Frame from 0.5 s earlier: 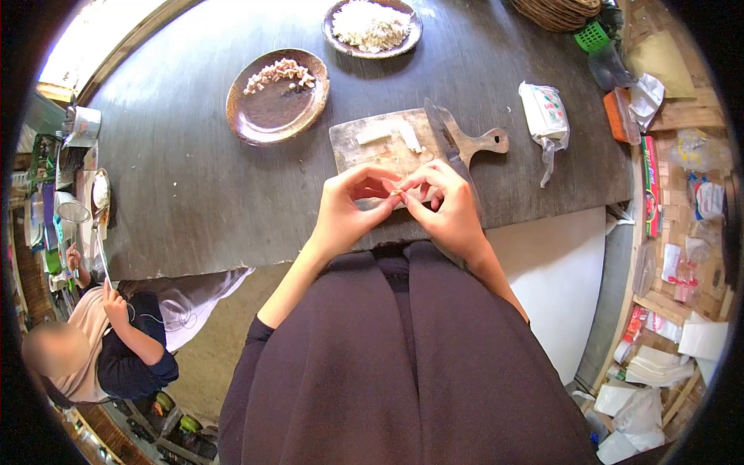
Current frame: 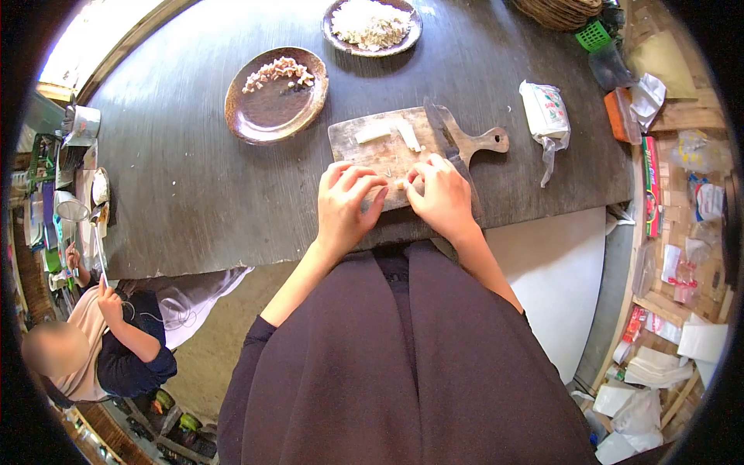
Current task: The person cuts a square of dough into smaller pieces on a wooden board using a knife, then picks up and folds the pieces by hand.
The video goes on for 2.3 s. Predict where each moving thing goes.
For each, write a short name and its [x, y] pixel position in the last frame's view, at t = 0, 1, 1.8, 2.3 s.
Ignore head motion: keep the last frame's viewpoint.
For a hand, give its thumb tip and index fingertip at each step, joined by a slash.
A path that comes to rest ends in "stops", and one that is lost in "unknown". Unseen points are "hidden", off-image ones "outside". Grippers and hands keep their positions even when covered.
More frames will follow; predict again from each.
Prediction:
black-handled kitchen knife: [449, 146] [451, 149] [429, 170] [443, 207]
small dough piece: [396, 185] [418, 177] hidden hidden
left hand: [381, 191]/[381, 181] [404, 199]/[422, 181] [417, 185]/[419, 177] [417, 185]/[418, 177]
right hand: [407, 185]/[414, 184] [452, 179]/[464, 161] [444, 200]/[441, 176] [455, 237]/[452, 206]

